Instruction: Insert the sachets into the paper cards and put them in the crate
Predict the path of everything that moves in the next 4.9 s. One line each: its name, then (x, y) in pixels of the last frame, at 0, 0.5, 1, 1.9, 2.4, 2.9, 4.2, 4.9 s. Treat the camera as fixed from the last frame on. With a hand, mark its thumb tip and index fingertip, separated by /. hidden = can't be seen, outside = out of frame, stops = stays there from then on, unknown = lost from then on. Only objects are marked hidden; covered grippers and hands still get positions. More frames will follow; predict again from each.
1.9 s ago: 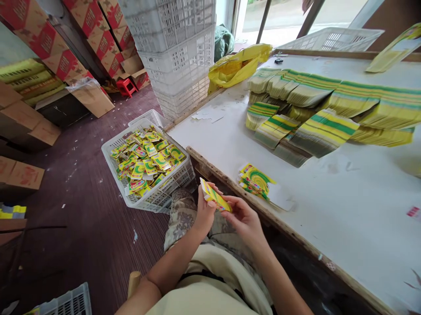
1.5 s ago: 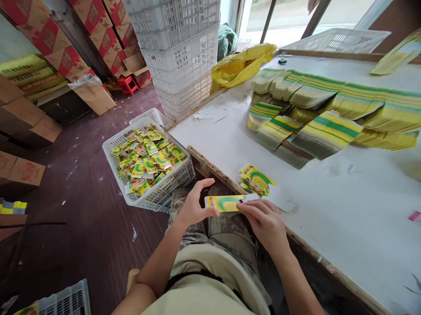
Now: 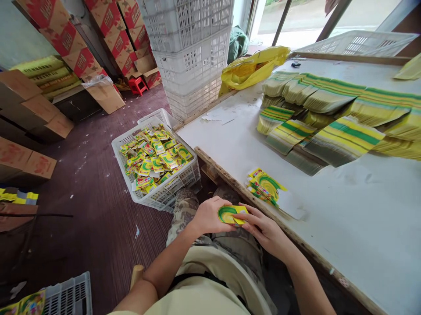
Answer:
yellow-green paper card: (232, 214) (162, 141) hidden hidden hidden hidden hidden hidden
yellow-green paper card: (268, 186) (268, 186) (266, 183) (221, 189) (237, 195) (243, 215) (214, 180) hidden
yellow-green paper card: hidden hidden hidden (280, 184) (280, 184) (280, 184) (280, 184) (267, 180)
left hand: (237, 231)/(235, 209) (176, 156)/(153, 145) (239, 210)/(235, 192) (229, 188)/(220, 182) (219, 189)/(217, 174) (240, 226)/(244, 200) (212, 187)/(208, 173) (226, 195)/(224, 191)
right hand: (242, 223)/(232, 217) (271, 196)/(277, 189) (265, 193)/(279, 190) (226, 206)/(226, 206) (254, 201)/(244, 200) (251, 204)/(249, 185) (252, 200)/(257, 182) (278, 196)/(273, 185)

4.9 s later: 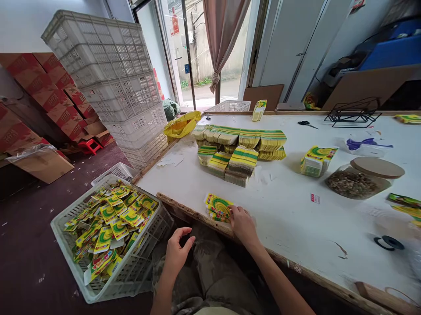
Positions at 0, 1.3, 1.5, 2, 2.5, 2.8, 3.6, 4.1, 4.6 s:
yellow-green paper card: (220, 207) (200, 215) (190, 224) (194, 226) (200, 240) (208, 247) (197, 242) (195, 241) hidden
left hand: (194, 237)/(192, 232) (190, 219)/(191, 216) (187, 223)/(191, 215) (182, 232)/(189, 219) (207, 258)/(196, 218) (214, 259)/(206, 229) (201, 254)/(198, 236) (196, 249)/(191, 230) (167, 223)/(163, 217)
right hand: (234, 217)/(227, 209) (209, 229)/(206, 218) (203, 241)/(199, 231) (200, 236)/(199, 227) (209, 242)/(200, 245) (207, 234)/(208, 215) (208, 249)/(198, 224) (202, 244)/(196, 229) (233, 217)/(229, 211)

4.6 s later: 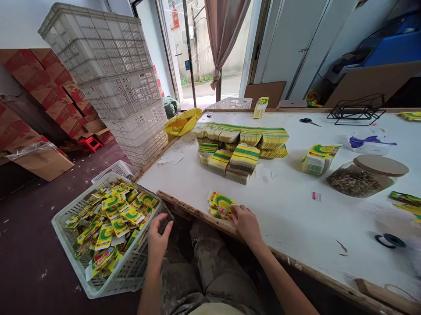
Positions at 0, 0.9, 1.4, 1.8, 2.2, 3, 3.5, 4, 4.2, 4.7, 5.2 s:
yellow-green paper card: (224, 206) (187, 234) (204, 237) (203, 236) (206, 242) (198, 239) (200, 239) hidden hidden hidden hidden
yellow-green paper card: hidden (224, 206) (224, 206) (224, 206) (224, 206) (224, 206) (224, 206) (222, 205) (220, 205) (187, 233) (203, 231)
left hand: (168, 221)/(164, 215) (175, 233)/(188, 224) (196, 246)/(188, 216) (209, 253)/(202, 224) (210, 259)/(205, 239) (200, 251)/(198, 231) (205, 252)/(199, 231) (163, 223)/(156, 215) (191, 234)/(186, 222) (178, 230)/(184, 224) (190, 241)/(183, 214)
right hand: (233, 215)/(230, 209) (193, 255)/(196, 240) (213, 233)/(206, 238) (214, 232)/(216, 210) (208, 241)/(201, 219) (210, 249)/(202, 240) (203, 246)/(200, 227) (229, 217)/(227, 210) (226, 217)/(227, 206) (192, 251)/(194, 235) (213, 231)/(207, 233)

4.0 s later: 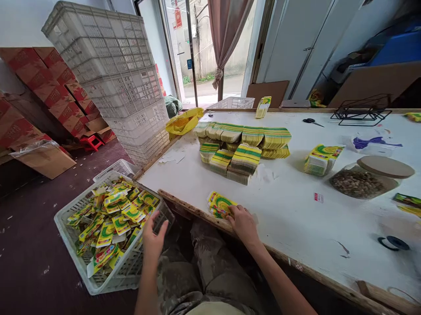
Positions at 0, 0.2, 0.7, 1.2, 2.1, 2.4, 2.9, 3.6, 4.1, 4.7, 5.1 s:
yellow-green paper card: (223, 205) (221, 205) (187, 231) (203, 230) (209, 244) (205, 238) (204, 241) hidden hidden hidden hidden
yellow-green paper card: hidden hidden (224, 205) (224, 205) (224, 205) (224, 205) (224, 205) (224, 205) (223, 207) (225, 207) (191, 230)
left hand: (163, 221)/(157, 213) (192, 233)/(187, 221) (179, 229)/(185, 222) (191, 240)/(184, 213) (210, 256)/(208, 232) (204, 249)/(199, 227) (203, 255)/(205, 233) (163, 223)/(160, 217) (176, 230)/(176, 226) (182, 231)/(182, 226) (187, 229)/(194, 219)
right hand: (230, 216)/(228, 210) (226, 217)/(228, 205) (192, 249)/(194, 234) (213, 230)/(207, 232) (210, 235)/(202, 217) (209, 240)/(198, 223) (208, 252)/(202, 245) (229, 216)/(231, 212) (228, 217)/(231, 214) (231, 217)/(234, 213) (208, 243)/(210, 238)

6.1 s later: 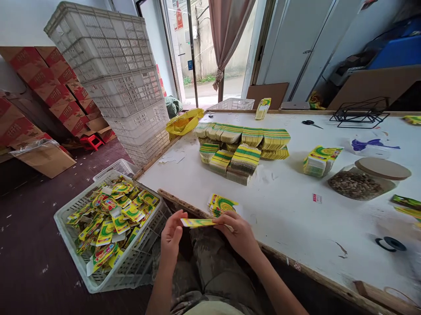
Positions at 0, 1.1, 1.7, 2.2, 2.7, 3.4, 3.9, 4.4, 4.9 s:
yellow-green paper card: (200, 222) (199, 237) (202, 236) (119, 198) hidden hidden hidden hidden hidden
yellow-green paper card: (224, 205) (224, 205) (224, 205) (224, 205) (222, 206) (224, 205) (219, 203) (182, 233) (178, 237)
left hand: (181, 227)/(183, 214) (206, 250)/(201, 224) (203, 249)/(201, 229) (136, 206)/(102, 202) (177, 228)/(174, 220) (196, 234)/(195, 227) (203, 239)/(201, 228) (177, 227)/(186, 215) (172, 228)/(185, 225)
right hand: (214, 222)/(212, 226) (202, 243)/(195, 220) (207, 246)/(201, 241) (229, 213)/(227, 204) (231, 216)/(232, 206) (233, 216)/(233, 209) (227, 214)/(231, 208) (196, 246)/(200, 236) (192, 259)/(190, 238)

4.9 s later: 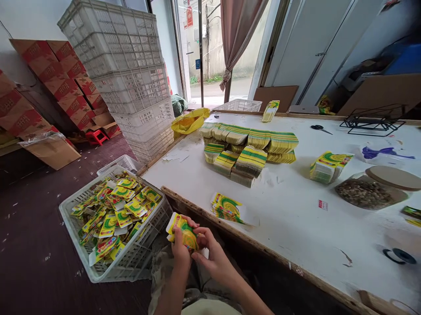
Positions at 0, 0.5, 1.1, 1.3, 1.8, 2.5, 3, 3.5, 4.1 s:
yellow-green paper card: (184, 232) (195, 223) (192, 229) (195, 221) (202, 234) (205, 235) (200, 232) (199, 232) (199, 237)
left hand: (175, 224)/(188, 222) (177, 224)/(191, 218) (180, 220)/(183, 220) (167, 217)/(168, 208) (208, 250)/(202, 229) (206, 251)/(204, 229) (199, 246)/(197, 225) (200, 248)/(198, 227) (202, 254)/(199, 232)
right hand: (194, 255)/(193, 235) (201, 234)/(195, 224) (201, 234)/(197, 234) (214, 224)/(212, 226) (211, 233)/(214, 214) (204, 242)/(201, 219) (211, 235)/(201, 226) (209, 239)/(202, 233) (211, 242)/(204, 240)

